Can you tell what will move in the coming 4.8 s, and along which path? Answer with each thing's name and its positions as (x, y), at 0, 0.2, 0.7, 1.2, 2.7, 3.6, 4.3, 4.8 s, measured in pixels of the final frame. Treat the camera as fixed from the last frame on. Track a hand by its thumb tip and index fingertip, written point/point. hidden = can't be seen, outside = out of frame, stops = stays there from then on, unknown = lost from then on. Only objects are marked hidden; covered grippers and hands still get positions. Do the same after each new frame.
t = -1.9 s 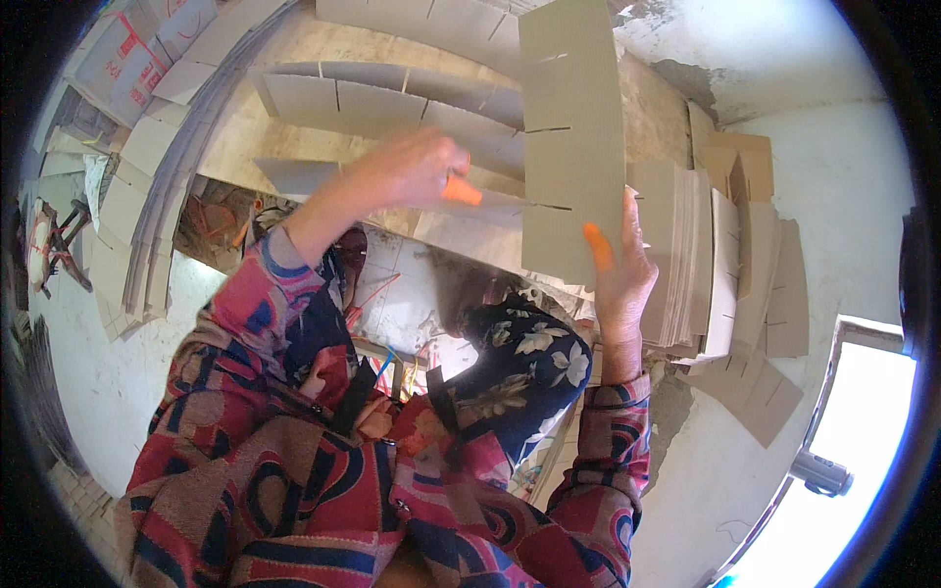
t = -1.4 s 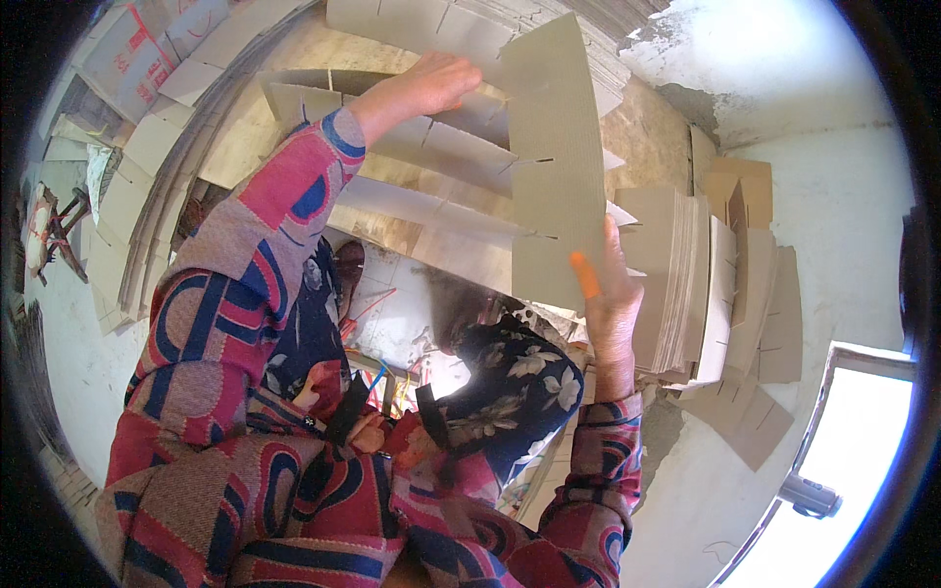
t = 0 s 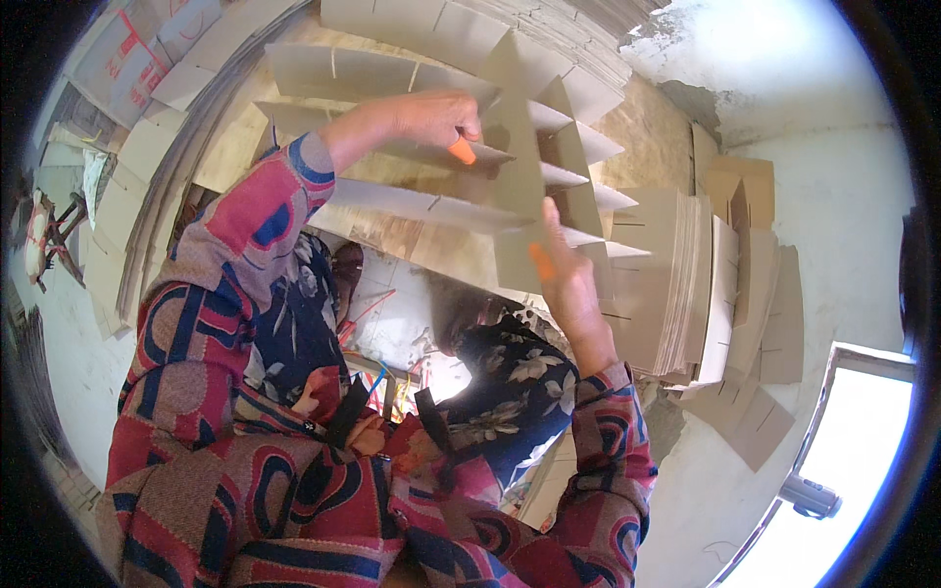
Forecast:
cardboard divider grid: (434, 147) (445, 162) (465, 168) (465, 168) (465, 168) (465, 168) (409, 156) (406, 141)
short slotted cardboard strip: (515, 154) (519, 179) stops
short slotted cardboard strip: hidden hidden (644, 267) (696, 247) (530, 161) (545, 138) (475, 144) (455, 143)
short slotted cardboard strip: hidden hidden hidden hidden (711, 260) (668, 267) stops
left hand: (471, 150)/(450, 130) (483, 131)/(471, 120) (398, 159)/(406, 134) (422, 220)/(425, 191) (475, 234)/(483, 217) (394, 192)/(388, 158) (401, 210)/(399, 200) (410, 198)/(412, 195)
right hand: (538, 256)/(544, 210) (549, 261)/(556, 219) (648, 315)/(673, 314) (683, 308)/(683, 320) (692, 289)/(721, 282) (574, 261)/(617, 209) (515, 235)/(532, 166) (477, 216)/(484, 152)

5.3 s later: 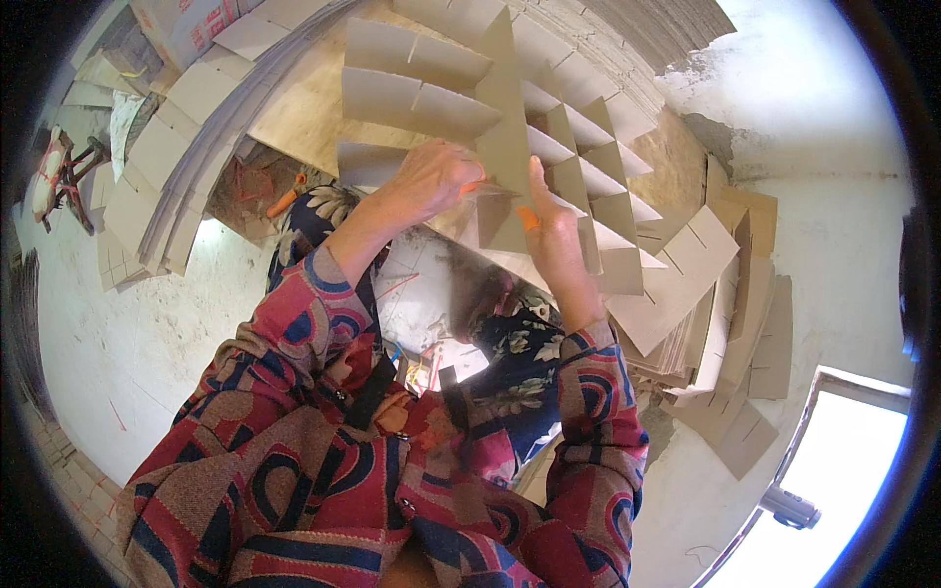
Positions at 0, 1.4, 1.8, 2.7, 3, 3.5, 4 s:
cardboard divider grid: (473, 125) (512, 162) (517, 165) (427, 122) (418, 120) (408, 120) (480, 135)
short slotted cardboard strip: (568, 169) (582, 182) (581, 193) hidden hidden hidden hidden
short slotted cardboard strip: (503, 135) (497, 160) (493, 160) hidden hidden hidden hidden
short slotted cardboard strip: (676, 276) (676, 276) (666, 273) (494, 106) (470, 110) (456, 113) (438, 119)
left hand: (477, 187)/(477, 181) (458, 66)/(489, 58) (464, 46)/(499, 24) (400, 177)/(408, 146) (410, 171)/(410, 162) (409, 169)/(406, 165) (414, 163)/(409, 161)
right hand: (524, 213)/(536, 164) (611, 242)/(637, 223) (647, 294)/(693, 306) (531, 137)/(563, 82) (505, 130)/(528, 73) (487, 124)/(496, 67) (452, 129)/(458, 82)

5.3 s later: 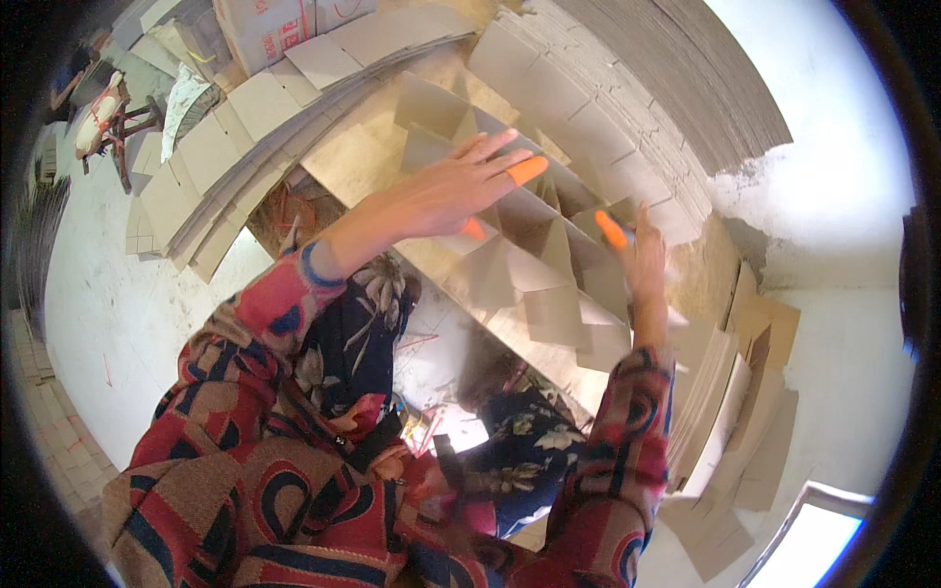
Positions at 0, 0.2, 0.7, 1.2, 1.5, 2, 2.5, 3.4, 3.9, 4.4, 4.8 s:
cardboard divider grid: (522, 220) (505, 214) (302, 72) (333, 68) stops
short slotted cardboard strip: hidden hidden hidden (655, 384) (661, 384) (725, 287) (730, 269) (729, 251) (707, 236) stops
long slotted cardboard strip: hidden hidden hidden hidden hidden (591, 136) (597, 143) (572, 167) (586, 198) (583, 243) (602, 262)
long slotted cardboard strip: hidden hidden hidden hidden hidden hidden hidden (631, 154) (631, 154) (631, 154) (611, 137)
left hand: (480, 211)/(543, 166) (498, 191)/(546, 170) (290, 111)/(301, 90) (313, 119)/(315, 93) (356, 142)/(363, 116) (603, 172)/(619, 147) (633, 161)/(646, 157) (634, 238)/(637, 234) (633, 266)/(640, 260) (631, 202)/(648, 179) (627, 159)/(640, 154)
right hand: (599, 230)/(640, 208) (548, 277)/(583, 232) (651, 344)/(669, 326) (657, 414)/(672, 417) (677, 416)/(682, 415) (706, 328)/(724, 330) (700, 300)/(724, 303) (689, 297)/(721, 294) (659, 292)/(701, 274) (652, 305)/(704, 294) (650, 309)/(702, 290)

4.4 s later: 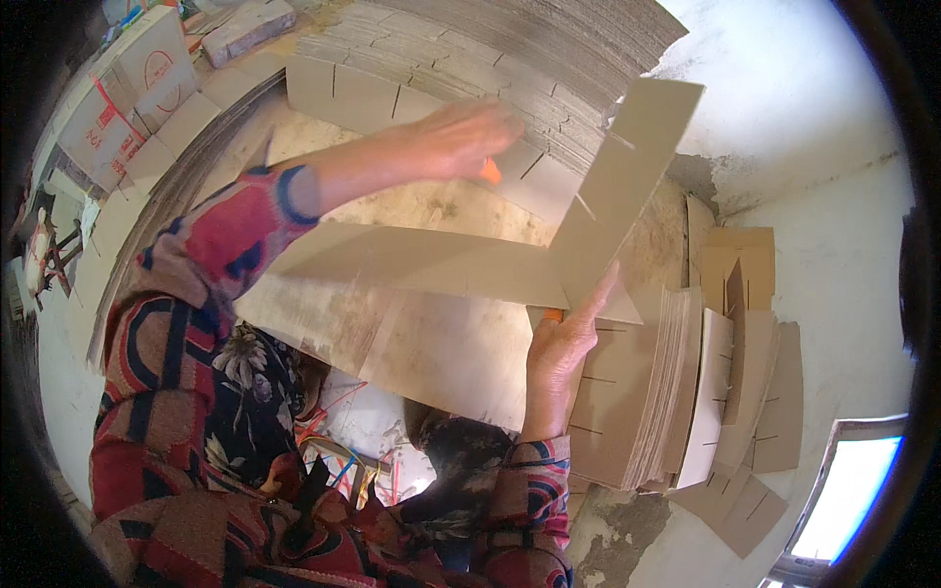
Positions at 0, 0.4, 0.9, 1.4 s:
short slotted cardboard strip: (615, 198) (621, 203) (605, 209) (602, 220)
long slotted cardboard strip: (441, 262) (466, 278) (464, 284) (436, 279)
long slotted cardboard strip: (429, 115) (451, 125) (452, 151) (475, 222)
left hand: (502, 192)/(517, 157) (501, 143)/(513, 132) (525, 185)/(525, 181) (522, 198)/(525, 161)
right hand: (562, 306)/(625, 274) (559, 312)/(618, 271) (563, 319)/(614, 265) (565, 328)/(607, 270)

